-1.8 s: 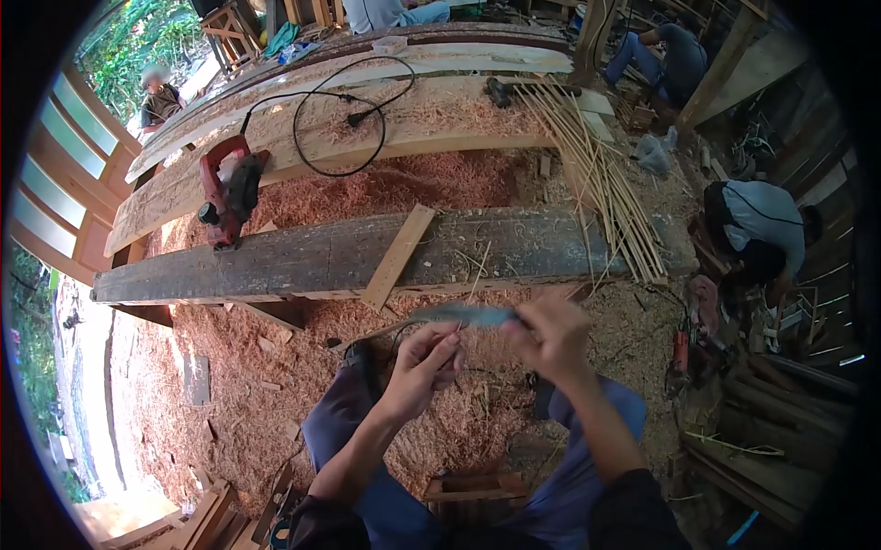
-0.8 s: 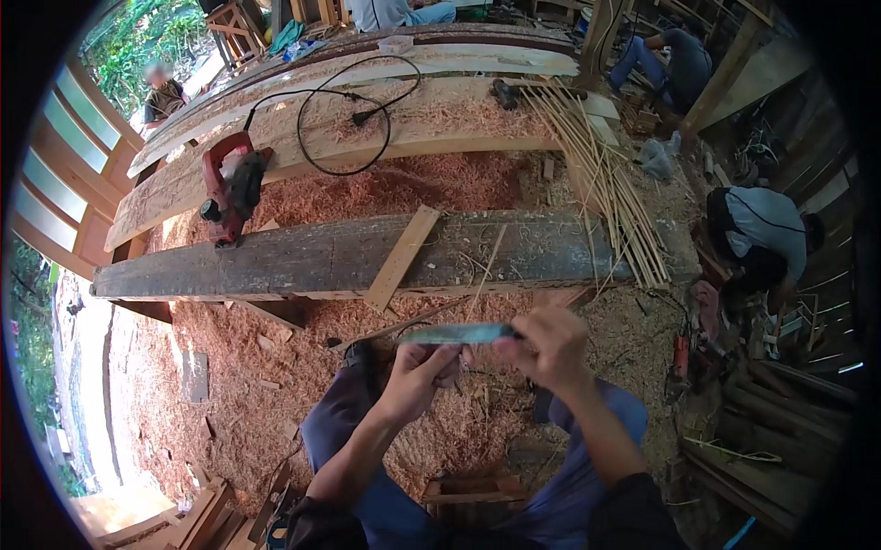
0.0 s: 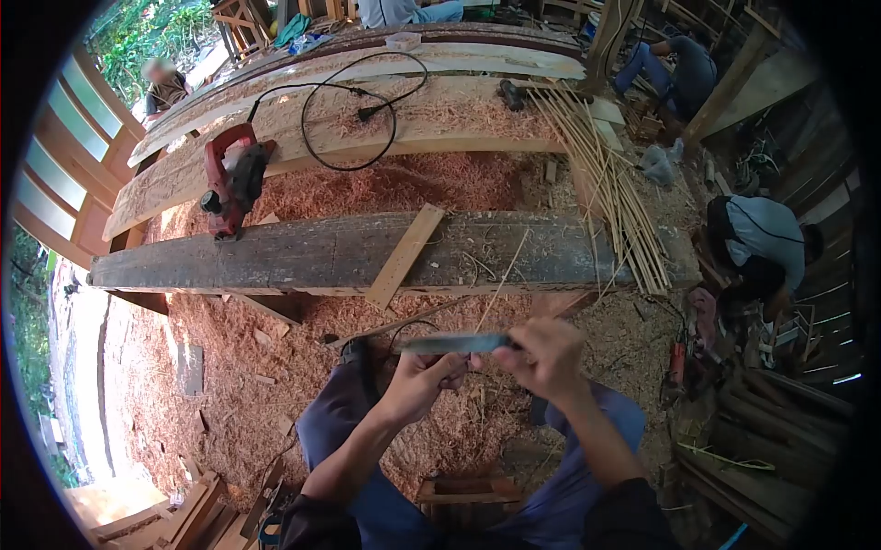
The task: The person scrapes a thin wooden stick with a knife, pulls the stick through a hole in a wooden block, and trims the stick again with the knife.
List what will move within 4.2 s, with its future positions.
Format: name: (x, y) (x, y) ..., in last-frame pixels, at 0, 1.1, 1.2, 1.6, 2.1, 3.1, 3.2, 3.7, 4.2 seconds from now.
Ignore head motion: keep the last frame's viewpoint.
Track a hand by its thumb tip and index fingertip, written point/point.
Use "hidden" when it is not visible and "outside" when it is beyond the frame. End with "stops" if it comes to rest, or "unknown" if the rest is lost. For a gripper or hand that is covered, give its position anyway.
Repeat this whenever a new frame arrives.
black-handled knife: (475, 342) (490, 321) (515, 295) (469, 344) (486, 327) (540, 244) (543, 248) (548, 254) (548, 254)
thin wooden stick: (496, 296) (507, 277) (509, 278) (512, 273) (511, 278) (440, 255) (446, 254) (514, 363) (481, 339)
left hand: (460, 348)/(470, 339) (455, 343)/(472, 331) (456, 344)/(473, 332) (455, 343)/(470, 325) (460, 346)/(473, 326) (427, 322)/(434, 319) (426, 323)/(433, 320) (460, 376)/(460, 369) (424, 350)/(416, 347)
right hand: (506, 342)/(522, 333) (515, 324)/(535, 318) (523, 319)/(541, 318) (491, 350)/(512, 337) (505, 334)/(528, 324) (554, 274)/(560, 254) (551, 276)/(557, 254) (495, 370)/(493, 360) (541, 341)/(554, 335)

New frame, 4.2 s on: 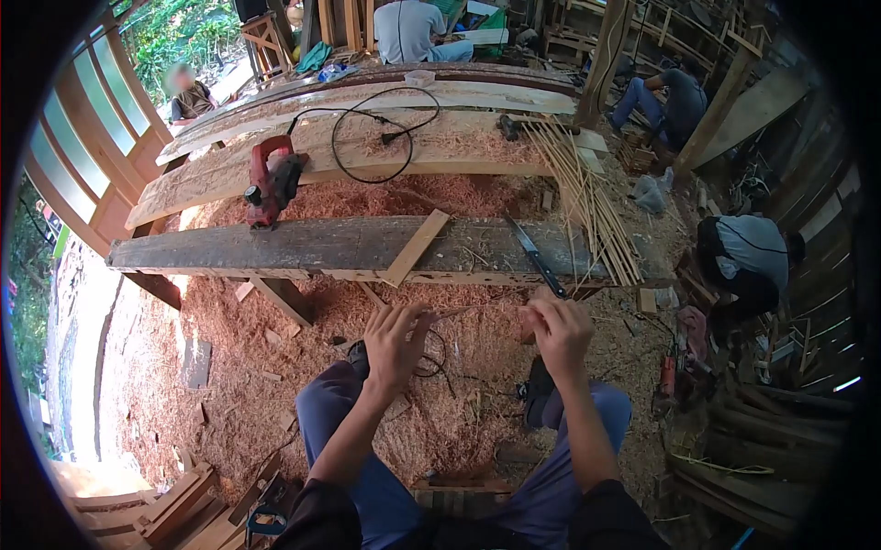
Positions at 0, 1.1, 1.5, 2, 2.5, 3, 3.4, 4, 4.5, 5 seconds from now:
thin wooden stick: (475, 304) (463, 312) (452, 277) (444, 266) (482, 281) (485, 283) (487, 283) (455, 282) (442, 275) (434, 274)
flat wooden block: (416, 247) (416, 247) (416, 247) (421, 254) (416, 248) (416, 245) (421, 243) (453, 247) (466, 252) (457, 245)
left hand: (429, 312)/(423, 308) (413, 314)/(406, 310) (404, 283)/(387, 260) (407, 283)/(403, 281) (402, 291)/(401, 278) (403, 291)/(399, 276) (408, 294)/(401, 276) (423, 302)/(420, 282) (431, 298)/(432, 284) (421, 298)/(421, 275)
right hand: (523, 308)/(534, 303) (503, 313)/(510, 296) (497, 290)/(492, 282) (471, 271)/(467, 262) (482, 289)/(479, 278) (482, 289)/(480, 280) (482, 289)/(482, 280) (457, 288)/(460, 279) (456, 291)/(459, 280) (464, 297)/(463, 286)

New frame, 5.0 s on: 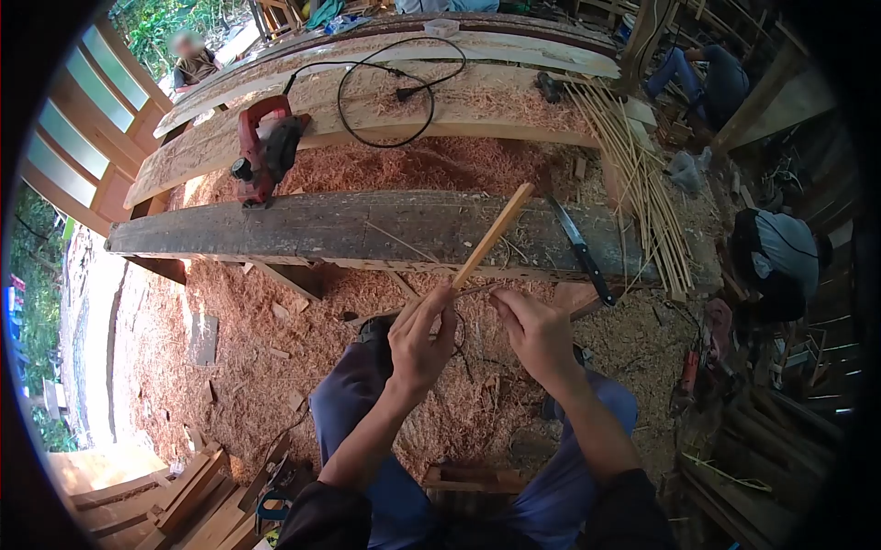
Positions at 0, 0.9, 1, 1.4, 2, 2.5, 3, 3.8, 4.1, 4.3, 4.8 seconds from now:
flat wooden block: (491, 238) (499, 245) (514, 255) (491, 240) (500, 245) (500, 245) (498, 245) (507, 253) (496, 264) stops
left hand: (443, 303)/(444, 277) (457, 311)/(460, 287) (464, 312)/(469, 292) (452, 307)/(453, 285) (454, 310)/(457, 290) (456, 310)/(460, 289) (452, 308)/(456, 288) (466, 315)/(468, 295) (468, 313)/(464, 292) (466, 310)/(463, 290) (469, 310)/(462, 300)

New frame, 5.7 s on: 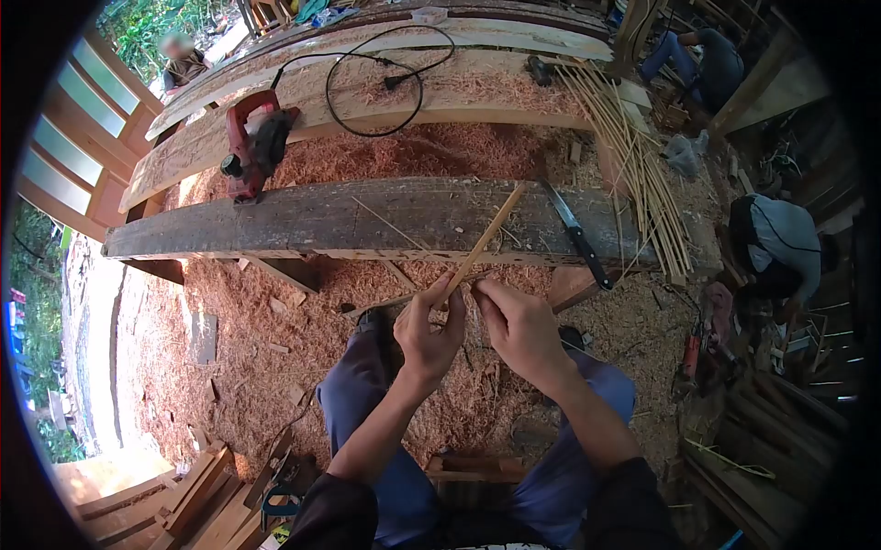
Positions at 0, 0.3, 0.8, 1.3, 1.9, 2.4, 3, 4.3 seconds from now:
flat wooden block: (483, 242) (497, 247) (485, 242) (482, 238) (486, 234) (506, 248) (487, 240) (496, 256)
left hand: (454, 288)/(445, 278) (467, 297)/(461, 286) (458, 292)/(451, 286) (456, 291)/(447, 281) (456, 290)/(449, 285) (471, 300)/(464, 294) (462, 293)/(456, 288) (472, 298)/(463, 290)

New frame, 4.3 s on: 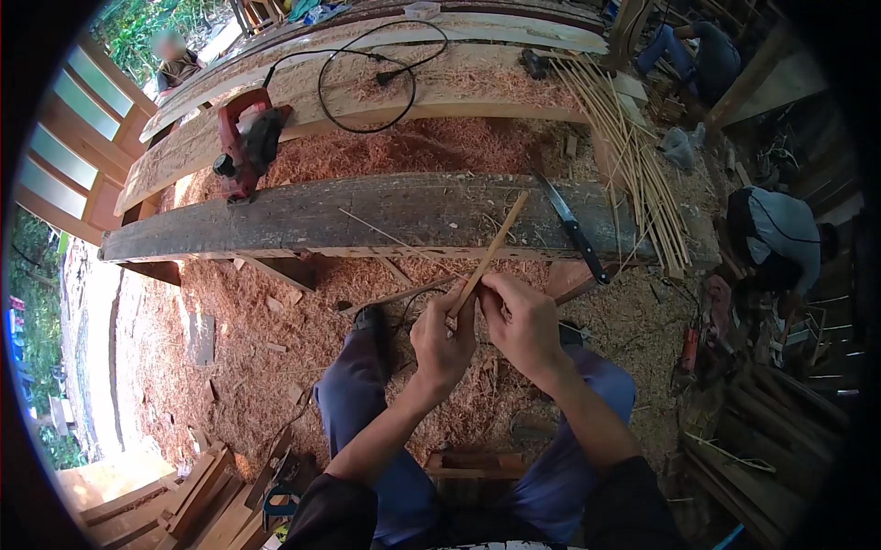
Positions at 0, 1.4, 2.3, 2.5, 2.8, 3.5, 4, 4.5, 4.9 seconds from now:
black-handled knife: (571, 224) (571, 224) (571, 224) (571, 224) (571, 224) (571, 224) (569, 223) (488, 266) (468, 300)
thin wooden stick: (434, 261) (494, 286) (555, 267) (546, 274) (514, 300) (516, 294) (502, 228) (483, 210) (503, 224)
flat wooden block: (490, 252) (397, 225) (436, 206) stops
left hand: (468, 294)/(457, 287) (387, 260)/(379, 261) (436, 273)/(425, 250) (461, 305)/(456, 291) (503, 323)/(504, 299) (505, 306)/(504, 296) (475, 281)/(484, 282) (454, 283)/(464, 279) (458, 299)/(469, 290)
right hand: (484, 291)/(485, 277) (535, 295)/(538, 290) (601, 273)/(607, 270) (590, 276)/(596, 271) (540, 296)/(541, 290) (548, 276)/(552, 259) (576, 250)/(586, 225) (524, 292)/(533, 271) (499, 314)/(508, 292)

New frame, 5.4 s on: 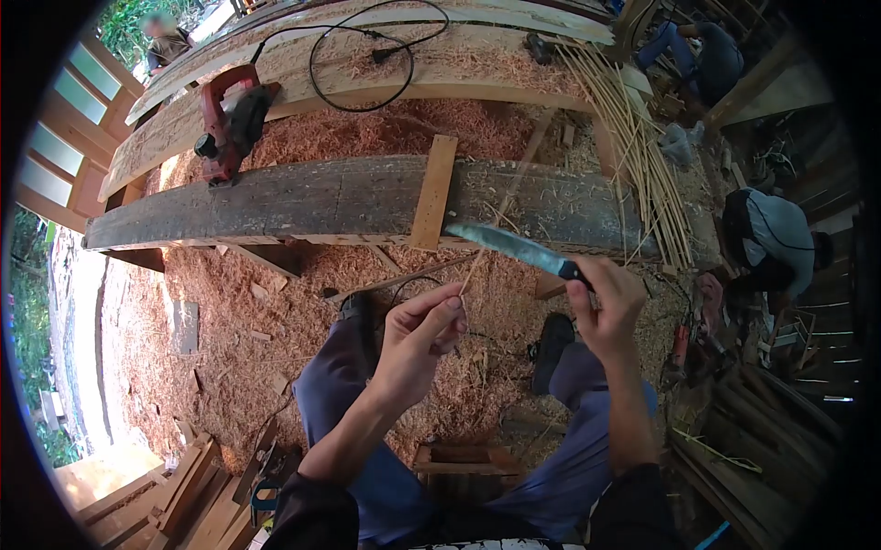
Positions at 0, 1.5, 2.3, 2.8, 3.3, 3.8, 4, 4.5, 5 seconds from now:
black-handled knife: (534, 254) (498, 305) (515, 289) (540, 266) (495, 312) (484, 313) (495, 305) (498, 315) (524, 282)
thin wooden stick: (496, 220) (525, 222) (523, 227) (512, 230) (521, 232) (511, 218) (519, 224) (532, 232) (530, 238)
left hand: (449, 296)/(463, 288) (463, 311)/(481, 321) (463, 320)/(481, 298) (457, 319)/(473, 303) (463, 321)/(479, 309) (461, 318)/(477, 315) (463, 319)/(480, 318) (466, 324)/(486, 323) (464, 327)/(487, 310)
right hand: (561, 278)/(568, 258) (526, 319)/(538, 297) (554, 301)/(558, 283) (571, 284)/(576, 268) (532, 318)/(543, 298) (516, 320)/(528, 300) (527, 315)/(537, 298) (538, 319)/(546, 300) (559, 305)/(562, 286)

